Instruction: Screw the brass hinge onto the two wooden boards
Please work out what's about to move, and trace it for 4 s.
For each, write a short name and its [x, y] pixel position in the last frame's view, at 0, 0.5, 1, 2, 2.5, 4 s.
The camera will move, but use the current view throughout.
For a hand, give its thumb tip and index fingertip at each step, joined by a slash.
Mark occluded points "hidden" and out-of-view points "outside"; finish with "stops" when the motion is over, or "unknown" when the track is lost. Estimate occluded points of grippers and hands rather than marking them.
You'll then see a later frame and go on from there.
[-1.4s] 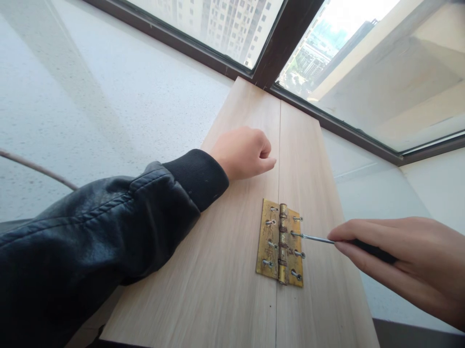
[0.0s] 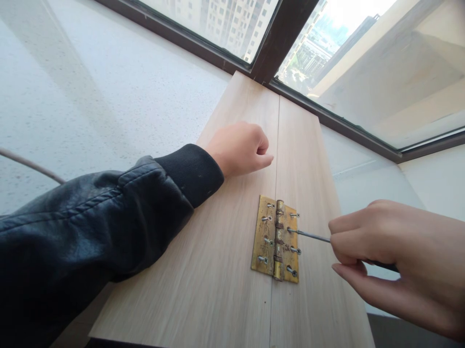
black-handled screwdriver: [350, 248] [344, 231] [349, 248] [355, 242] [351, 235] [352, 253]
right hand: [329, 253]/[366, 278] [309, 227]/[346, 256] [324, 269]/[351, 276] [307, 219]/[354, 254] [330, 238]/[337, 254] [337, 259]/[365, 281]

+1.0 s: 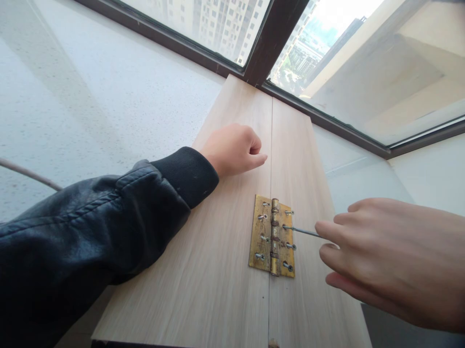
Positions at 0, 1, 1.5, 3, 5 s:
black-handled screwdriver: [341, 242] [345, 235] [343, 229] [343, 246] hidden
right hand: [319, 263]/[344, 268] [300, 216]/[345, 246] [322, 233]/[331, 248] [329, 252]/[357, 273] unknown

